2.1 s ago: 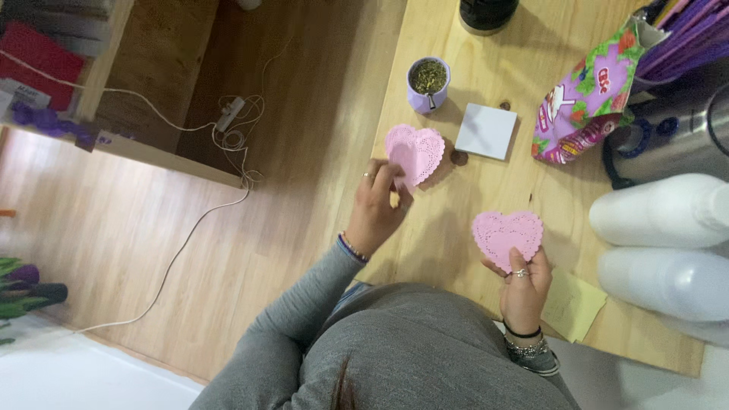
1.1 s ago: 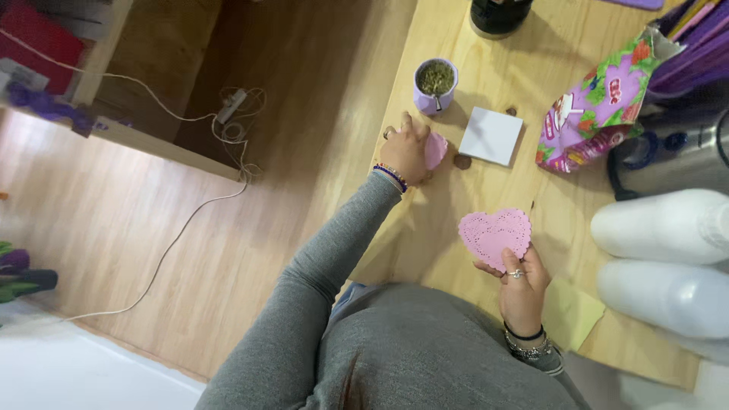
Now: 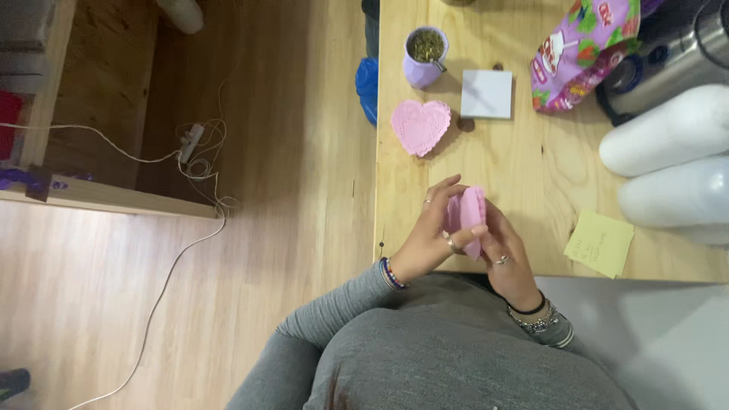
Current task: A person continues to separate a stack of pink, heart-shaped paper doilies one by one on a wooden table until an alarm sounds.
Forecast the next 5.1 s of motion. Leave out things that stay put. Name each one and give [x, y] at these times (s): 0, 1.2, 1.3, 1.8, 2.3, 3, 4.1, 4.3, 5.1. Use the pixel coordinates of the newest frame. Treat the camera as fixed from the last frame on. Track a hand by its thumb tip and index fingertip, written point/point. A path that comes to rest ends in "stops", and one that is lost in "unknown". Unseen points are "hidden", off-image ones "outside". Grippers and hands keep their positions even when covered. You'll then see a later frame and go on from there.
stack of pink heart doilies: [469, 221] [479, 151] [487, 148] [503, 136] [482, 144] [451, 158] [456, 162] [462, 153] [473, 146]
pink heart paper doily: hidden hidden [462, 152] [427, 117] [422, 119] [422, 119] [422, 119] [422, 119] hidden
pink heart paper doily: hidden hidden hidden hidden hidden hidden [440, 165] [418, 153] [424, 110]
left hand: [484, 233]/[470, 189] [481, 153]/[469, 113] [470, 145]/[465, 110] [410, 129]/[418, 93] [435, 141]/[427, 113] [466, 177]/[442, 130] [444, 165]/[434, 171] [416, 155]/[406, 178] [439, 133]/[437, 128]
right hand: [483, 227]/[480, 194] [485, 155]/[467, 122] [480, 149]/[477, 118] [516, 131]/[506, 115] [484, 147]/[482, 126] [444, 201]/[450, 132] [463, 177]/[450, 156] [462, 164]/[461, 146] [485, 149]/[485, 143]

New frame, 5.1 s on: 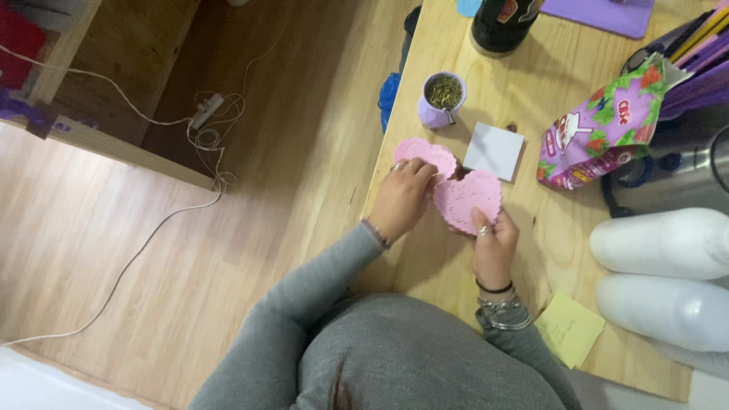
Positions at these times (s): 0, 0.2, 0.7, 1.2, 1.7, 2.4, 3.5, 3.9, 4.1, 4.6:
stack of pink heart doilies: [468, 202] [447, 206] [439, 211] [449, 212] [493, 196] [457, 207] [446, 215] [447, 213] [446, 212] [453, 215]
pink heart paper doily: hidden hidden hidden [431, 213] [424, 159] stops
left hand: [436, 181]/[435, 176] [432, 215]/[431, 187] [451, 233]/[434, 179] [435, 222]/[433, 183] [432, 183]/[432, 157] [393, 279]/[416, 263] [457, 236]/[448, 185] [459, 235]/[440, 189] [459, 233]/[440, 190] [443, 221]/[439, 188]
right hand: [478, 208]/[480, 201] [456, 220]/[448, 218] [432, 228]/[430, 196] [452, 223]/[442, 208] [496, 205]/[494, 202] [492, 215]/[471, 198] [450, 238]/[448, 221] [449, 237]/[446, 217] [444, 237]/[445, 215] [468, 234]/[478, 202]

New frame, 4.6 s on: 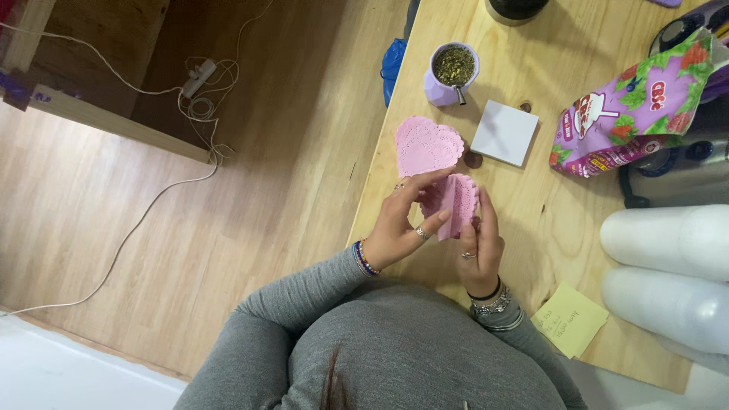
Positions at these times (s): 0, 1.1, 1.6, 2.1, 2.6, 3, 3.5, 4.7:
stack of pink heart doilies: [459, 205] [500, 177] [505, 181] [501, 182] [504, 170] [527, 177] [594, 197] [500, 200]
pink heart paper doily: [442, 206] [431, 136] stops
left hand: [448, 212]/[446, 175] [417, 210]/[422, 177] [395, 223]/[385, 190] [395, 227]/[386, 199] [397, 221]/[385, 197] [399, 216]/[393, 195] [461, 245]/[456, 239] [385, 222]/[378, 231]
right hand: [474, 224]/[486, 189] [515, 190]/[518, 177] [524, 195]/[519, 184] [516, 191]/[543, 178] [516, 178]/[529, 174] [536, 175]/[553, 174] [601, 199]/[626, 184] [514, 192]/[521, 193]

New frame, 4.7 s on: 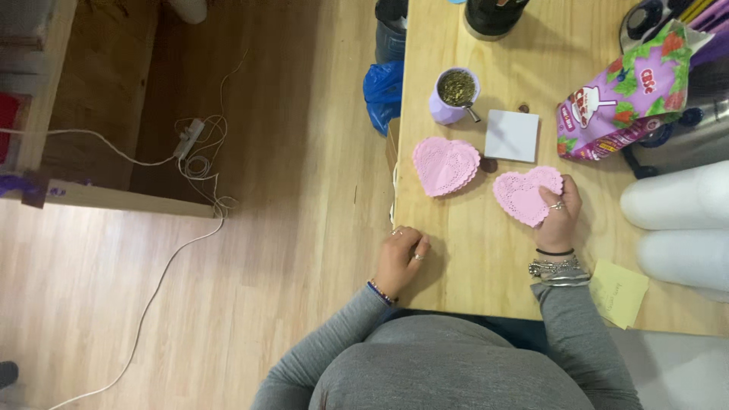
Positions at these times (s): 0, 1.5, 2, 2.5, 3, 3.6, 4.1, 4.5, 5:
stack of pink heart doilies: [527, 195] [490, 190] [483, 192] [480, 194] [528, 173] [495, 181] [498, 194] [502, 194] [501, 200]
pink heart paper doily: hidden hidden hidden hidden [479, 136] [508, 132] stops
left hand: [427, 238]/[421, 248] [496, 217]/[489, 204] [488, 208]/[483, 204] [481, 214]/[481, 211] [432, 193]/[433, 195] [469, 199]/[464, 180] [501, 222]/[498, 198] [499, 219]/[498, 203] [492, 212]/[491, 202]
right hand: [539, 185]/[546, 185] [503, 203]/[487, 173] [494, 209]/[478, 189] [471, 214]/[474, 179] [543, 176]/[535, 178] [506, 190]/[507, 194] [491, 217]/[488, 203] [489, 223]/[487, 205] [489, 220]/[485, 208]

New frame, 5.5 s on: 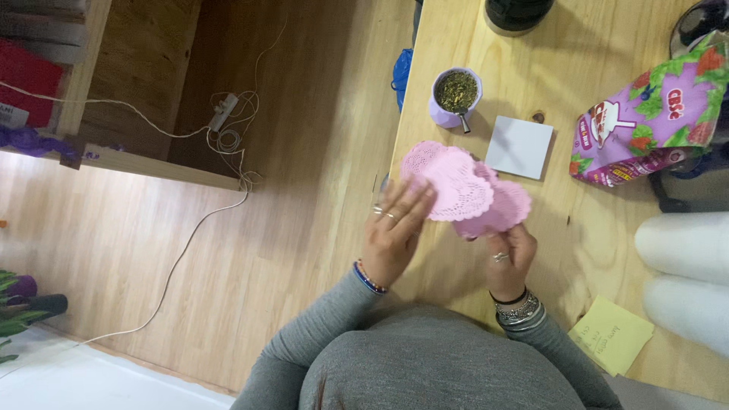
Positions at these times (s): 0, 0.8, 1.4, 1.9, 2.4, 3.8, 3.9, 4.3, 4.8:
stack of pink heart doilies: [498, 208] [527, 186] [515, 185] [512, 186] [486, 216] [490, 217] [490, 215] [485, 208] [482, 212]
pink heart paper doily: [456, 187] [449, 170] [457, 162] [449, 170] [445, 177] stops
left hand: [425, 210]/[437, 192] [445, 215]/[446, 143] [440, 188]/[445, 142] [449, 217]/[450, 130] [483, 254]/[486, 224] [470, 239]/[473, 228] [471, 240]/[473, 229] [477, 243]/[479, 230] [471, 243]/[470, 236]
right hand: [487, 233]/[481, 220] [528, 202]/[526, 203] [518, 201]/[515, 202] [513, 203]/[508, 204] [484, 230]/[483, 213] [484, 237]/[518, 221] [482, 238]/[496, 229] [478, 235]/[486, 237] [472, 236]/[485, 244]

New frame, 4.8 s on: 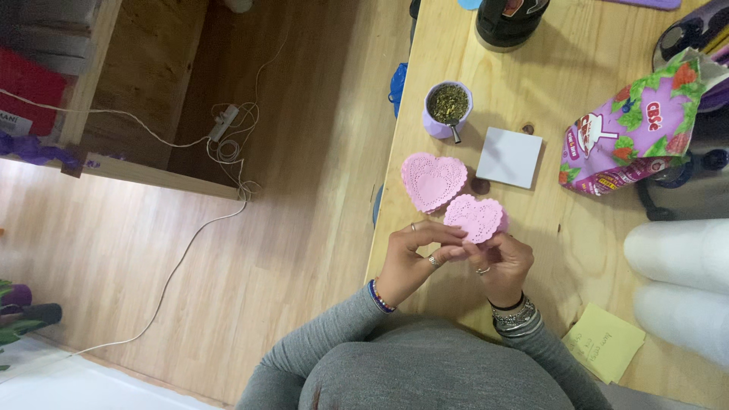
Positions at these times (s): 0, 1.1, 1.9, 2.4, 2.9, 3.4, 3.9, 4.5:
stack of pink heart doilies: [475, 219] [468, 222] [467, 222] [468, 221] [467, 220] [511, 204] [501, 203] [492, 208]
pink heart paper doily: hidden hidden hidden hidden hidden hidden [485, 199] [437, 184]
left hand: [463, 249]/[463, 242] [465, 245]/[457, 237] [463, 245]/[455, 237] [461, 240]/[454, 237] [458, 243]/[455, 236] [404, 201]/[418, 194] [455, 245]/[457, 209] [423, 208]/[437, 192]
right hand: [465, 243]/[479, 251] [458, 248]/[462, 253] [456, 247]/[463, 251] [458, 246]/[464, 249] [461, 238]/[464, 249] [525, 219]/[521, 238] [499, 223]/[499, 236] [499, 220]/[491, 228]

